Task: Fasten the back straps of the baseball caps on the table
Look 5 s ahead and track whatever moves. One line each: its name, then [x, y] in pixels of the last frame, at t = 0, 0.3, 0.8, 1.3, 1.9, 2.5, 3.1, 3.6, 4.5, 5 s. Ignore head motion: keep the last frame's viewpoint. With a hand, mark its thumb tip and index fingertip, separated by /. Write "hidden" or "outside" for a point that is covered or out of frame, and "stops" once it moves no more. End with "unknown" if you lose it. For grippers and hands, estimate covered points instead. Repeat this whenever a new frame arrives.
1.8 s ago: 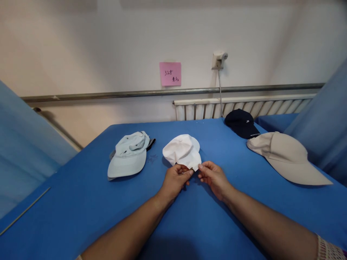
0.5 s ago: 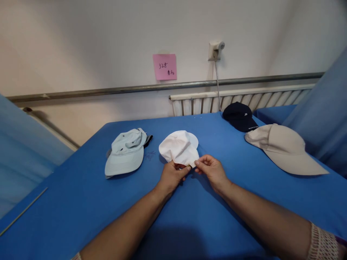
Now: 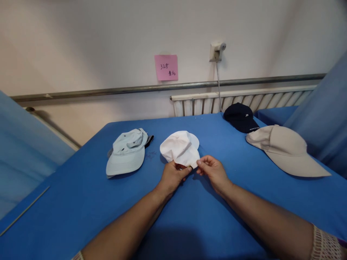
white baseball cap with black logo: [181, 148] [182, 149] [190, 147] [187, 149] [185, 152] [188, 161] [191, 167] [192, 167] [186, 160] [185, 158]
left hand: [195, 168]/[190, 167] [193, 170]/[191, 169] [179, 163]/[179, 156] [176, 158]/[178, 159] [172, 160]/[172, 160] [164, 156]/[165, 156] [168, 158]/[168, 156] [180, 169]/[176, 168] [165, 157]/[161, 155] [174, 161]/[159, 143]
right hand: [197, 161]/[199, 164] [198, 159]/[202, 161] [206, 159]/[208, 155] [204, 161]/[206, 159] [202, 156]/[203, 152] [198, 179]/[198, 182] [212, 150]/[211, 150] [213, 155]/[210, 152] [211, 157]/[209, 154] [210, 158]/[208, 155]

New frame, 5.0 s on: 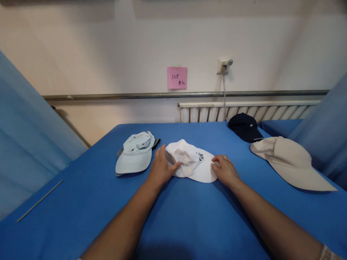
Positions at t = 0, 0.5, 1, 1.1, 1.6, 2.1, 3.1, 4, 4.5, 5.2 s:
white baseball cap with black logo: [190, 161] [189, 160] [187, 162] [187, 162] [186, 164] [185, 164] [187, 160] [183, 150] [205, 136] hidden
left hand: [181, 164]/[167, 145] [168, 155]/[159, 145] [164, 150]/[162, 148] [168, 149]/[165, 149] [162, 150]/[158, 146] [160, 151]/[158, 149] [159, 148]/[159, 149] [170, 153]/[173, 147] [177, 158]/[178, 155] [181, 159]/[181, 157]
right hand: [214, 164]/[212, 161] [214, 164]/[212, 161] [214, 164]/[212, 161] [214, 164]/[212, 162] [213, 164]/[212, 161] [212, 164]/[212, 162] [215, 160]/[217, 161] [207, 167]/[210, 166] [218, 152]/[223, 155] unknown

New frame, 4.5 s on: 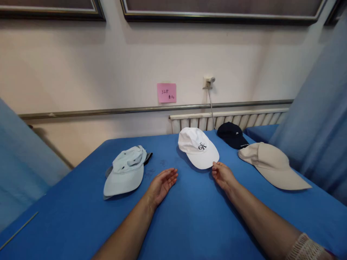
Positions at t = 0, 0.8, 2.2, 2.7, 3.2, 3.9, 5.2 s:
white baseball cap with black logo: [198, 147] hidden [211, 138] stops
light blue baseball cap: [126, 170] [126, 170] [126, 168] [143, 157] [179, 179] [186, 166] [183, 164]
left hand: [172, 173]/[173, 169] [176, 173]/[176, 171] [131, 170]/[125, 168] [142, 168]/[144, 166] [159, 169]/[164, 165] [174, 169]/[170, 164] [175, 163]/[175, 159]

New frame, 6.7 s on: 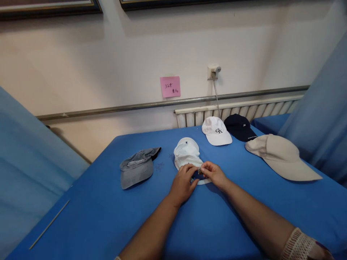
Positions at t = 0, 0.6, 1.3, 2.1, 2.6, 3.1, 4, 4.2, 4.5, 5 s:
left hand: [197, 181]/[199, 169] [197, 175]/[196, 170] [197, 179]/[199, 175] [193, 174]/[194, 173] [192, 175]/[193, 177] [193, 175]/[193, 178] [192, 175]/[193, 178] [192, 175]/[192, 176] stops
right hand: [200, 168]/[202, 170] [199, 173]/[197, 170] [204, 170]/[202, 168] [203, 172]/[202, 169] [203, 172]/[202, 169] [203, 172]/[202, 169] [204, 174]/[201, 170] [203, 175]/[201, 172] stops

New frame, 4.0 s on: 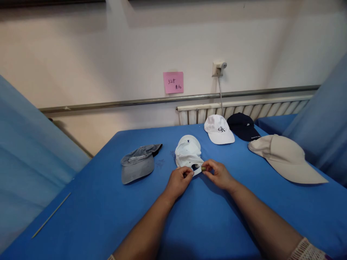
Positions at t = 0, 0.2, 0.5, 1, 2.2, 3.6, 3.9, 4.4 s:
right hand: [204, 172]/[202, 168] [204, 173]/[202, 170] [204, 175]/[201, 173] [204, 175]/[200, 172] [201, 175]/[199, 175] stops

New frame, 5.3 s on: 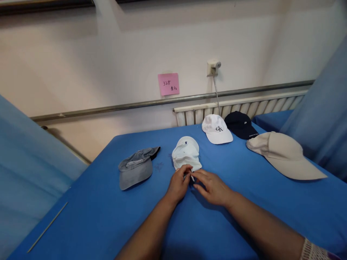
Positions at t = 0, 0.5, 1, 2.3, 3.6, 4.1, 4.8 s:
left hand: [190, 176]/[193, 169] [192, 174]/[191, 169] [196, 178]/[195, 174] [195, 177]/[196, 168] [196, 178]/[197, 174] [195, 176]/[192, 172] [195, 174]/[192, 174]
right hand: [196, 188]/[189, 177] [201, 168]/[201, 168] [198, 173]/[199, 176] [203, 169]/[202, 166] [202, 169]/[201, 169] [199, 172]/[201, 173] [197, 175]/[198, 170]

